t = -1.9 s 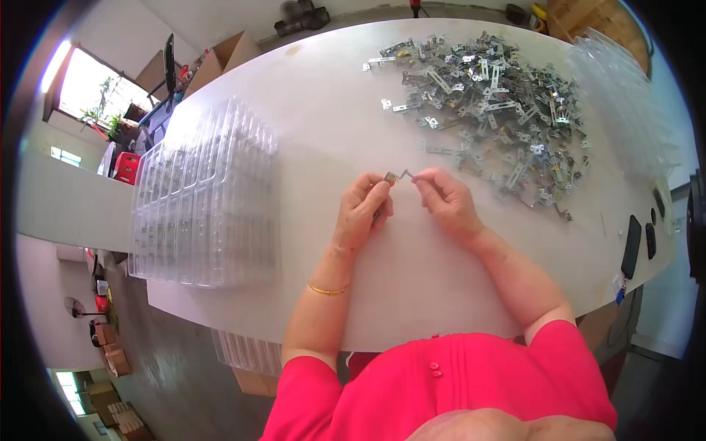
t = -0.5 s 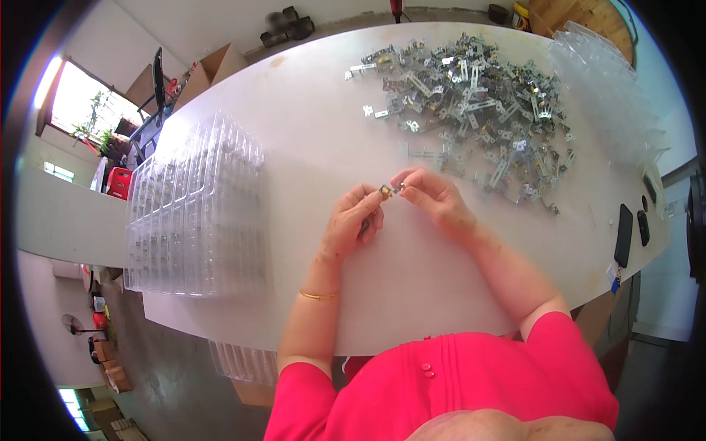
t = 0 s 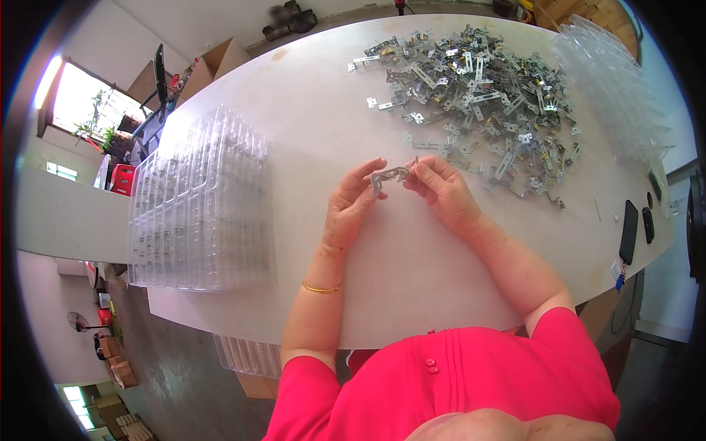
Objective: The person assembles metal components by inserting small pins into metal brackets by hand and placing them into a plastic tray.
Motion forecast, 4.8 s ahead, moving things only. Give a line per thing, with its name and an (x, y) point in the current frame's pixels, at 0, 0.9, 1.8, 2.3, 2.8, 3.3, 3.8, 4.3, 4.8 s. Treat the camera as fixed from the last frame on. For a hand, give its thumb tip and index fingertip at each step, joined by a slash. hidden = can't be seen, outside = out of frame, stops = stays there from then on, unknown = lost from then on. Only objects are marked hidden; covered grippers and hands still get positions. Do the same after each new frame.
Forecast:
thin metal pin: (417, 162) (391, 181) (401, 175) (393, 176) (394, 179) (388, 181) (400, 178) (406, 164) (392, 180)
bent metal bracket: (389, 175) (377, 182) (392, 193) (373, 186) (376, 183) (394, 193) (388, 191) (396, 184) (385, 165)
left hand: (370, 180)/(380, 164) (372, 180)/(380, 189) (394, 195)/(390, 194) (364, 176)/(378, 189) (368, 180)/(378, 191) (390, 195)/(389, 198) (394, 197)/(388, 195) (385, 195)/(389, 185) (385, 189)/(379, 169)
right hand: (423, 166)/(414, 169) (400, 186)/(396, 189) (403, 185)/(404, 180) (401, 184)/(401, 186) (401, 186)/(400, 183) (408, 186)/(398, 183) (406, 179)/(402, 175) (411, 171)/(408, 172) (402, 186)/(402, 186)

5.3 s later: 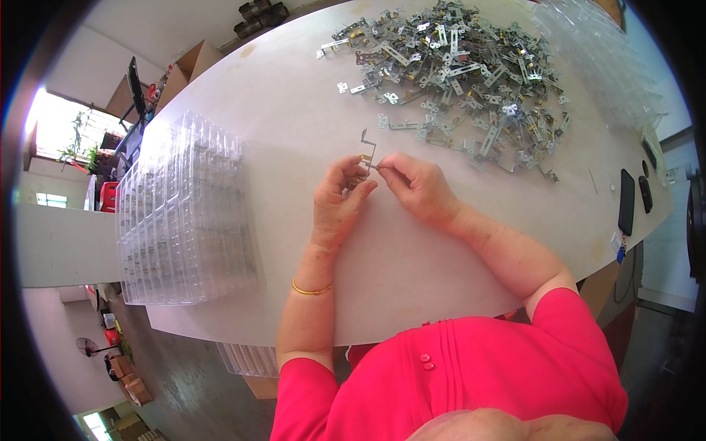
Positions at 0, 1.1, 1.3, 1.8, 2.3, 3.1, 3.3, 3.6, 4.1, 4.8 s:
thin metal pin: (374, 166) (373, 165) (373, 163) (375, 160) (388, 155) (384, 150) (385, 148) (385, 151) (385, 151) (377, 165)
bent metal bracket: (367, 155) (353, 164) (353, 166) (349, 163) (350, 165) (316, 169) (221, 179) (139, 179) (156, 170) hidden
left hand: (369, 183)/(357, 158) (344, 173)/(343, 169) (345, 175)/(344, 173) (348, 172)/(340, 170) (350, 172)/(344, 169) (316, 177)/(310, 173) (217, 204)/(209, 197) (137, 188)/(138, 188) (154, 173)/(154, 179) (152, 170)/(152, 171)
right hand: (386, 174)/(385, 171) (385, 172)/(385, 170) (384, 170)/(385, 169) (386, 166)/(387, 166) (396, 161)/(396, 161) (391, 156)/(391, 159) (393, 154)/(392, 156) (393, 156)/(392, 159) (392, 156)/(392, 158) (385, 169)/(386, 168)

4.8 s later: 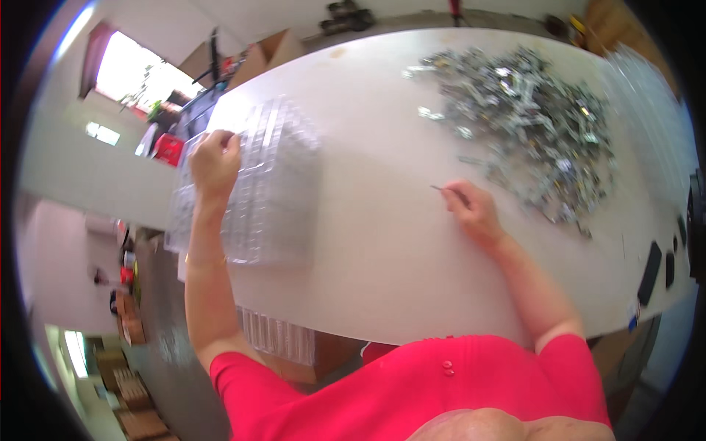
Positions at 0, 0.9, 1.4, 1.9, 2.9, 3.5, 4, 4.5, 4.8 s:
thin metal pin: (439, 189) (407, 239) (398, 243) (402, 236) (453, 169) (445, 177) (440, 184) (436, 186) (433, 187)
slotted metal bracket: hidden (506, 187) (487, 186) (411, 193) (427, 180) (430, 183) (431, 184) (436, 192) (433, 192)
left hand: (233, 136)/(232, 137) (471, 179)/(482, 169) (454, 176)/(453, 174) (383, 195)/(382, 202) (421, 185)/(414, 175) (417, 179)/(424, 188) (417, 180)/(424, 188) (427, 190)/(428, 192) (431, 194)/(430, 194)
right hand: (445, 194)/(447, 194) (416, 241)/(412, 239) (410, 242)/(409, 241) (414, 240)/(414, 239) (458, 177)/(454, 180) (452, 186)/(449, 188) (445, 192)/(443, 193) stops

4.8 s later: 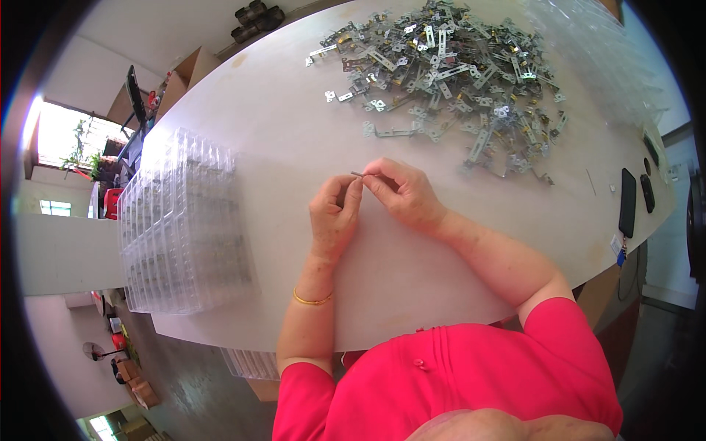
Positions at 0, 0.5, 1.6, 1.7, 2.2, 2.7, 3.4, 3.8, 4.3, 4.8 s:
thin metal pin: (357, 174) (368, 159) (360, 173) (362, 172) (379, 151) (366, 174) (377, 152) (358, 172) (358, 175) (365, 172)
slotted metal bracket: (355, 182) (343, 174) (365, 183) (365, 183) (366, 186) (349, 194) (337, 176) (341, 178) (355, 178) (362, 188)
left hand: (358, 182)/(358, 182) (335, 174)/(345, 179) (356, 185)/(355, 184) (357, 185)/(355, 185) (361, 186)/(360, 192) (338, 174)/(352, 183) (324, 173)/(337, 164) (330, 175)/(343, 184) (348, 180)/(352, 188) (364, 187)/(359, 192)
right hand: (370, 179)/(370, 177) (376, 168)/(378, 169) (377, 178)/(367, 180) (378, 177)/(367, 179) (383, 158)/(379, 161) (373, 180)/(371, 178) (382, 156)/(377, 157) (366, 180)/(364, 179) (369, 178)/(369, 171) (374, 177)/(372, 171)

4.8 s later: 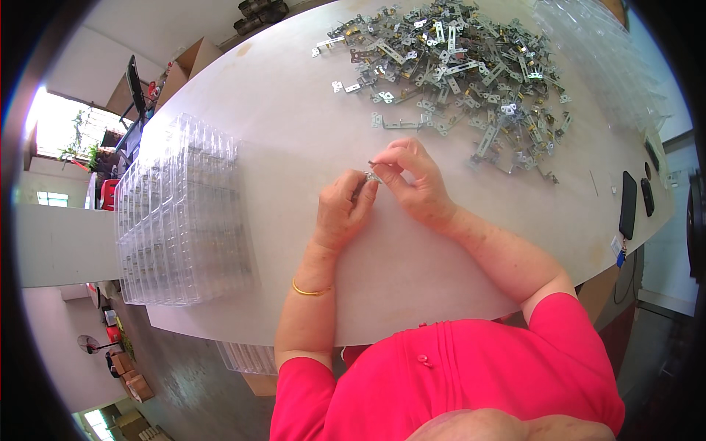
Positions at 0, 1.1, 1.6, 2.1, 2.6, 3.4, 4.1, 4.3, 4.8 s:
thin metal pin: (372, 163) (368, 162) (368, 169) (370, 161) (381, 147) (368, 165) (374, 155) stops
slotted metal bracket: (367, 180) (360, 173) (370, 179) (361, 174) (377, 170) (367, 155) (352, 157) (347, 154) (340, 153)
left hand: (369, 179)/(363, 184) (348, 171)/(358, 183) (370, 184)/(365, 189) (367, 178)/(360, 178) (368, 185)/(368, 183) (365, 173)/(356, 163) (348, 166)/(345, 168) (348, 163)/(343, 163) (336, 162)/(329, 175)
right hand: (380, 169)/(379, 162) (379, 165)/(377, 164) (379, 171)/(372, 169) (377, 168)/(373, 168) (387, 152)/(382, 149) (379, 170)/(380, 167) (383, 163)/(385, 162) stops

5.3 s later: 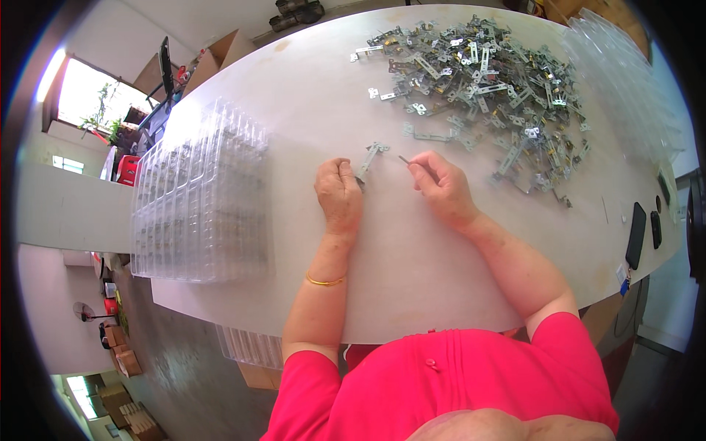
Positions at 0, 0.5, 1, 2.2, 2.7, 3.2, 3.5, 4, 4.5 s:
thin metal pin: (404, 160) (408, 159) (412, 158) (414, 154) (412, 155) (401, 163) (379, 201) (374, 218) (389, 189)
slotted metal bracket: (368, 161) (371, 159) (377, 156) (181, 219) (188, 218) hidden hidden hidden hidden
bent metal bracket: (431, 137) (431, 137) (431, 137) (431, 137) (431, 137) (431, 137) (431, 137) (430, 139) (397, 161)
left hand: (342, 162)/(345, 163) (371, 165)/(359, 159) (379, 166)/(370, 160) (181, 231)/(179, 233) (185, 230)/(181, 232) (191, 224)/(188, 224) (322, 163)/(321, 160) (406, 138)/(410, 125) (379, 172)/(370, 161)
right hand: (414, 170)/(412, 170) (416, 167)/(416, 168) (419, 165)/(418, 167) (421, 159)/(419, 163) (419, 160)/(417, 164) (408, 169)/(408, 170) (392, 206)/(391, 201) (390, 217)/(392, 218) (398, 192)/(396, 194)

